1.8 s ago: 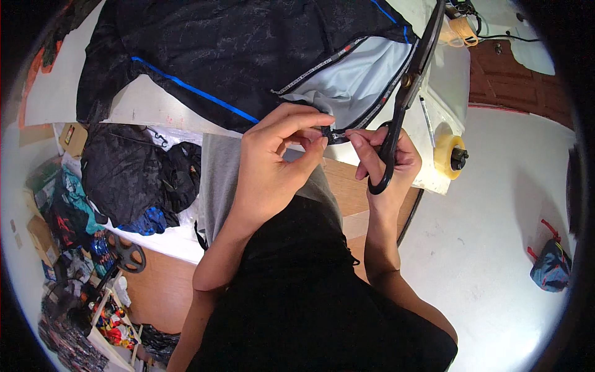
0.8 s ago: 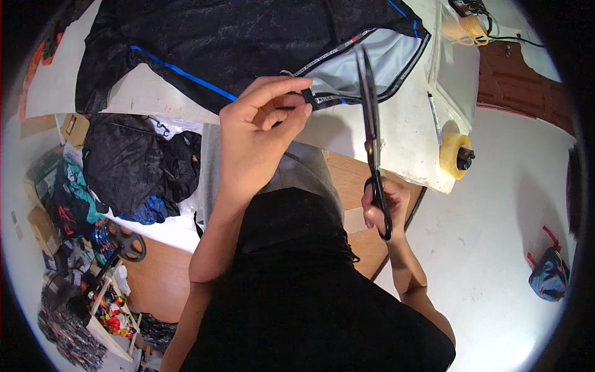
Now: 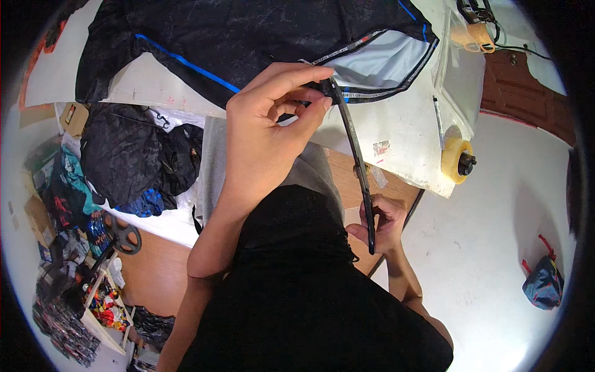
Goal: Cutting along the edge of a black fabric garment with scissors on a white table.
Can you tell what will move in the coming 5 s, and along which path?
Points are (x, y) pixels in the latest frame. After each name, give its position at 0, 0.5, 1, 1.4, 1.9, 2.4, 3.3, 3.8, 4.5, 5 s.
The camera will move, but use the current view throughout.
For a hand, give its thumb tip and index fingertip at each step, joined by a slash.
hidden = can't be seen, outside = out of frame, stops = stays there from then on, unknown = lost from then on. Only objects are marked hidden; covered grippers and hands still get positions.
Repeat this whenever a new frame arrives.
large black-handled scissors: (362, 171) (360, 171) (365, 175) (366, 172) (383, 173) (407, 170) (409, 166) (400, 184) (389, 194) (370, 198)
black jersey with blue stripes: (256, 39) (255, 43) (259, 43) (262, 44) (262, 43) (259, 46) (259, 51) (266, 34) (275, 45) (272, 53)
left hand: (324, 106)/(329, 70) (323, 108)/(326, 67) (325, 108)/(329, 69) (324, 110)/(327, 72) (324, 101)/(319, 66) (333, 109)/(331, 70) (332, 119)/(330, 83) (337, 132)/(327, 89) (325, 140)/(309, 96) (326, 132)/(319, 122)
right hand: (343, 225)/(368, 220) (343, 220)/(365, 220) (348, 223)/(372, 221) (347, 220)/(368, 221) (363, 209)/(388, 212) (398, 192)/(413, 200) (388, 197)/(412, 204) (384, 205)/(408, 211) (373, 239)/(398, 233) (365, 254)/(381, 240)

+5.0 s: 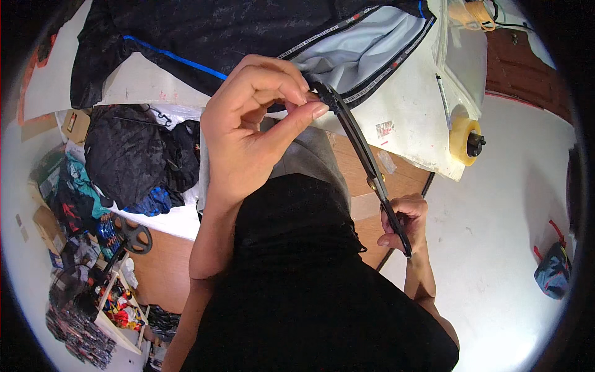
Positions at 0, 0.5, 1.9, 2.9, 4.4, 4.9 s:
large black-handled scissors: (375, 181) (374, 178) (389, 146) (425, 63) (390, 56) (403, 60)
black jersey with blue stripes: (249, 33) (245, 38) (249, 32) (266, 26) (262, 19) outside
left hand: (316, 110)/(305, 98) (310, 118)/(302, 102) (299, 131)/(296, 100) (327, 161)/(338, 110) (315, 155)/(320, 107) (312, 136)/(306, 88)
right hand: (371, 241)/(388, 226) (375, 239)/(388, 223) (366, 201)/(383, 202) (349, 150)/(384, 149) (340, 134)/(368, 135) (365, 118)/(381, 129)

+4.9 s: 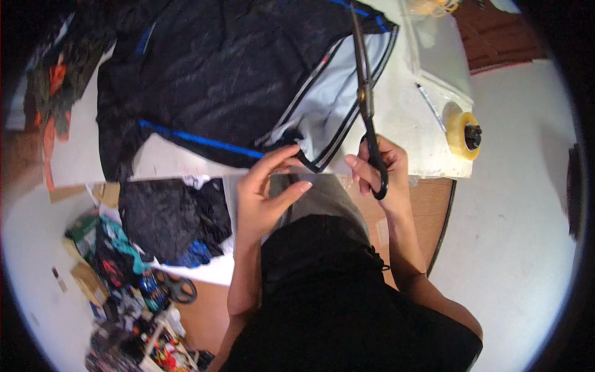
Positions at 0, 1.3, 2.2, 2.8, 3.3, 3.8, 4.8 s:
large black-handled scissors: (365, 96) (354, 91) (358, 167) (370, 153) (366, 155) (361, 168) (366, 164)
black jersey with blue stripes: (242, 79) (213, 43) (165, 100) (153, 109) (144, 125) (145, 128) (150, 129)
left hand: (309, 186)/(294, 149) (306, 80)/(304, 73) (260, 116)/(271, 98) (248, 117)/(262, 116) (220, 128)/(237, 126) (215, 130)/(233, 119) (231, 132)/(247, 130)
right hand: (347, 159)/(364, 164) (348, 130)/(363, 140) (384, 223)/(387, 201) (404, 213)/(403, 184) (400, 208)/(402, 187) (410, 229)/(399, 198) (406, 223)/(402, 193)

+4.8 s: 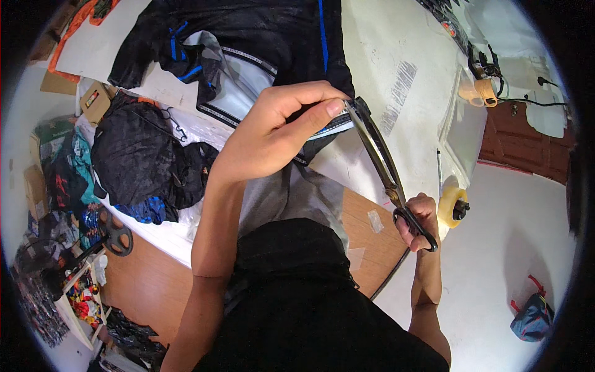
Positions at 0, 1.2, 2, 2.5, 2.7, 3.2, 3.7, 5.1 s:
large black-handled scissors: (394, 193) (389, 197) (388, 197) (394, 198) (392, 197) (402, 194) (417, 125) (443, 86)
black jersey with blue stripes: (249, 48) (273, 61) (268, 64) (267, 72) (263, 73) (251, 64) (254, 59) (264, 73)
left hand: (339, 108)/(343, 114) (342, 98)/(352, 96) (330, 93)/(345, 89) (330, 95)/(348, 95) (330, 93)/(348, 94) (335, 99)/(349, 101) (338, 119)/(346, 116) (363, 149)/(363, 147)
right hand: (415, 251)/(408, 229) (415, 256)/(398, 235) (408, 253)/(399, 232) (414, 254)/(405, 232) (412, 250)/(404, 230) (416, 250)/(407, 231) (380, 199)/(390, 192) (384, 145)/(403, 145)

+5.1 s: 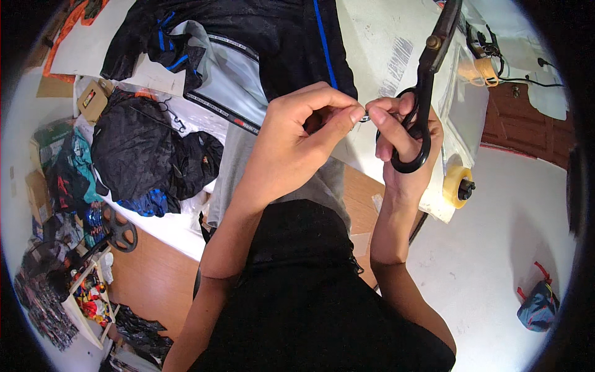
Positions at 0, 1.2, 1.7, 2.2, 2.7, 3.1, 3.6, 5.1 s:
large black-handled scissors: (433, 45) (367, 175) (370, 171) (387, 151) (368, 77) (376, 30) (396, 39) (378, 168)
black jersey with blue stripes: (246, 45) (243, 42) (240, 42) (241, 40) (255, 33) (250, 25) (240, 25) (202, 30)
left hand: (355, 115)/(356, 114) (313, 68)/(317, 57) (314, 72)/(316, 59) (301, 69)/(304, 59) (311, 88)/(318, 79) (312, 123)/(318, 111) (311, 102)/(328, 112) (267, 49)/(297, 59)
right hand: (376, 108)/(398, 109) (391, 248)/(378, 226) (406, 241)/(383, 223) (406, 218)/(390, 216) (373, 124)/(358, 145) (343, 95)/(362, 94) (359, 93)/(374, 109) (426, 233)/(398, 213)

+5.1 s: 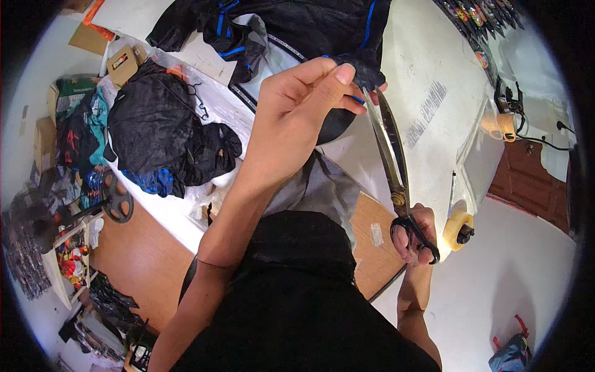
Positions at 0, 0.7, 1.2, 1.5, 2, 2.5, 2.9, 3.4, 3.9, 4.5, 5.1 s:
large black-handled scissors: (399, 199) (399, 200) (399, 201) (398, 201) (401, 200) (402, 201) (402, 200) (401, 201) (407, 194) (461, 88) (431, 129)
black jersey with blue stripes: (293, 33) (289, 33) (288, 37) (288, 39) (287, 40) (287, 42) (285, 43) (290, 45) (293, 40) (314, 23) (307, 27)
left hand: (349, 73)/(368, 90) (346, 76)/(364, 100) (346, 75)/(363, 102) (345, 77)/(362, 100) (348, 79)/(364, 102) (349, 77)/(366, 99) (349, 78)/(370, 102) (352, 81)/(376, 98) (354, 89)/(369, 103) (378, 130)/(378, 132) (361, 107)/(367, 113)
right hand: (431, 264)/(407, 243) (429, 262)/(406, 243) (427, 264)/(406, 245) (426, 264)/(406, 245) (427, 263)/(408, 243) (427, 262)/(409, 242) (426, 263)/(409, 243) (418, 258)/(408, 242) (415, 261)/(406, 239) (402, 141)/(422, 154) (434, 212)/(417, 208)

